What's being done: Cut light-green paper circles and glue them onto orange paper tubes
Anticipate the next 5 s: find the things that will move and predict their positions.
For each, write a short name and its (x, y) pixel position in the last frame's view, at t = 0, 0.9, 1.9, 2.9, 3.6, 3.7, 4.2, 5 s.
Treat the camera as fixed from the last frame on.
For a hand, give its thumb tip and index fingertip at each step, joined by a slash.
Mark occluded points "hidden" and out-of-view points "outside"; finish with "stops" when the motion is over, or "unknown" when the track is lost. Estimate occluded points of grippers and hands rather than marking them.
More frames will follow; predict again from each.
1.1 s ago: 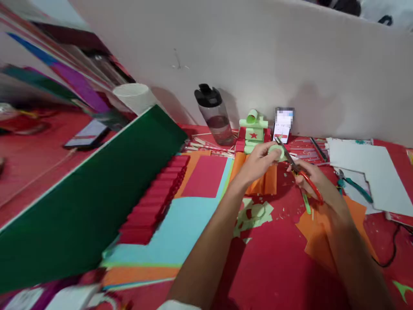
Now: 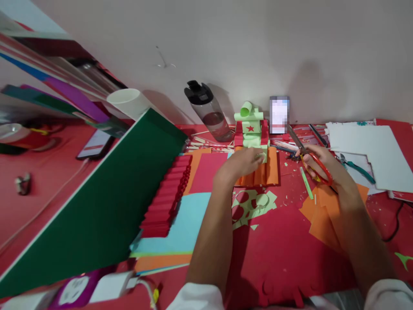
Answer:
scissors with red and yellow handles: (306, 154) (331, 190) (341, 198) stops
light-green paper rectangle with one round hole: (261, 155) (263, 147) (293, 179) (292, 181) (296, 184) (296, 185) (294, 183) (296, 198)
light-green paper circle: (262, 158) (262, 162) (286, 158) hidden hidden hidden hidden hidden
left hand: (261, 159)/(255, 163) (268, 162)/(267, 166) (288, 157)/(285, 161) (303, 177)/(301, 159) (287, 170)/(292, 156) (283, 170)/(286, 160) (287, 190)/(286, 184) (295, 222)/(301, 213)
right hand: (297, 156)/(296, 158) (335, 197)/(330, 191) (295, 175)/(295, 169) (298, 177)/(294, 168) (301, 180)/(300, 179) (301, 182)/(300, 181) (300, 181)/(297, 179) (300, 192)/(296, 191)

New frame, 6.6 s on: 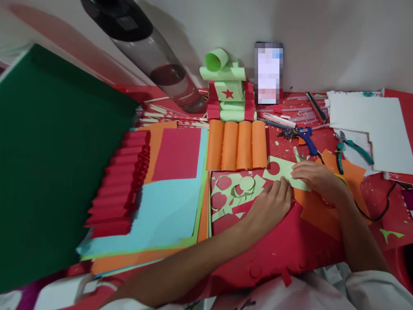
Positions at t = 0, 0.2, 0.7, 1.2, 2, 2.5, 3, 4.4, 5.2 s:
light-green pen: (297, 155) (297, 155) (297, 155) (297, 155) (295, 154) (299, 151) hidden (310, 158) (308, 163)
right hand: (298, 176)/(289, 182) (296, 173)/(289, 178) (290, 166)/(287, 167) (297, 160)/(293, 158) (296, 156)/(292, 146) (298, 154)/(295, 152) (291, 158)/(291, 142) (294, 161)/(290, 162) (294, 162)/(292, 165)

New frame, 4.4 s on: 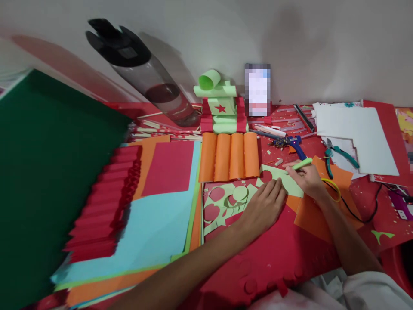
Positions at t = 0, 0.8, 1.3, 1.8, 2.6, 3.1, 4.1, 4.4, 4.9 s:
right hand: (285, 168)/(282, 170) (285, 170)/(284, 172) (286, 170)/(285, 172) (285, 170)/(285, 173) (285, 172)/(286, 175) (286, 173)/(288, 174) (288, 174)/(291, 177) stops

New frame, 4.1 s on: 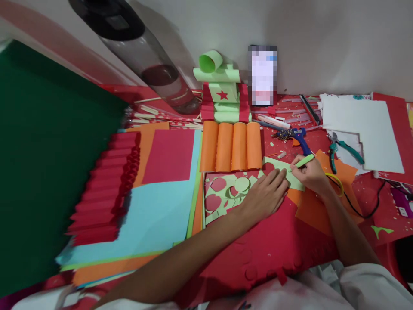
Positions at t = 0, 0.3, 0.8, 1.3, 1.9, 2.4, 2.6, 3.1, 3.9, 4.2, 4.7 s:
light-green pen: (303, 162) (303, 162) (301, 164) (304, 162) (300, 165) (300, 165) (300, 166) (298, 167) (297, 168) (297, 168) (307, 165)
left hand: (286, 190)/(285, 183) (286, 190)/(284, 183) (282, 189)/(285, 182) (281, 188)/(285, 183) (279, 188)/(285, 182) (277, 187)/(283, 182) (274, 186)/(283, 183) (272, 184)/(282, 182) (274, 186)/(284, 179) (274, 183)/(280, 183) (273, 180)/(278, 183)
right hand: (291, 167)/(294, 170) (290, 167)/(294, 171) (289, 169)/(292, 173) (290, 167)/(294, 171) (287, 170)/(294, 174) (286, 171)/(292, 175) (286, 171)/(292, 175) (284, 173)/(289, 177) (287, 169)/(282, 168) (287, 169)/(282, 167) (292, 170)/(289, 173)

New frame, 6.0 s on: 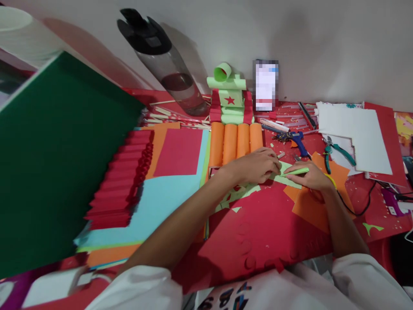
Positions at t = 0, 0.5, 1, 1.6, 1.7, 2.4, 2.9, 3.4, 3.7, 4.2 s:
light-green pen: (297, 172) (296, 175) (297, 174) (300, 166) (297, 167) (295, 163) (287, 161) stops
left hand: (270, 172)/(277, 179) (271, 172)/(278, 179) (271, 172)/(278, 179) (276, 177)/(278, 176) (281, 179)/(281, 175) (297, 186)/(286, 175) (296, 189)/(289, 176) stops
right hand: (286, 177)/(284, 177) (286, 179)/(282, 179) (285, 179)/(281, 178) (291, 167)/(284, 164) (288, 168)/(281, 165) (286, 164)/(282, 164) (280, 164)/(279, 167) stops

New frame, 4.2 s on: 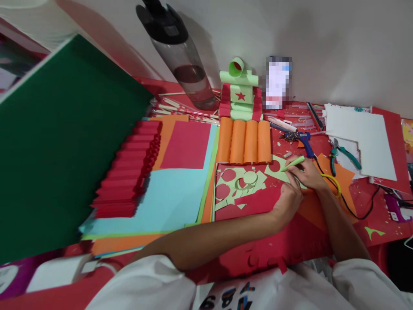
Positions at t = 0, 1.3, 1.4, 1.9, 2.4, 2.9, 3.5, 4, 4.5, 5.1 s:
light-green pen: (294, 163) (295, 160) (296, 159) (297, 159) (300, 157) (301, 156) (302, 156) (301, 158) (291, 159) (294, 157)
left hand: (299, 188)/(295, 175) (293, 185)/(293, 174) (293, 185)/(293, 174) (293, 185)/(292, 175) (293, 184)/(292, 176) (294, 184)/(292, 175) (294, 184)/(291, 176) (289, 183)/(288, 177) (280, 174)/(277, 173) (283, 169)/(286, 162)
right hand: (286, 166)/(283, 168) (288, 163)/(285, 165) (289, 162)/(286, 163) (291, 160)/(288, 162) (293, 158)/(291, 160) (293, 158)/(293, 162) (294, 157)/(295, 163) (293, 158)/(294, 163) (292, 164)/(281, 158) (293, 160)/(286, 155)

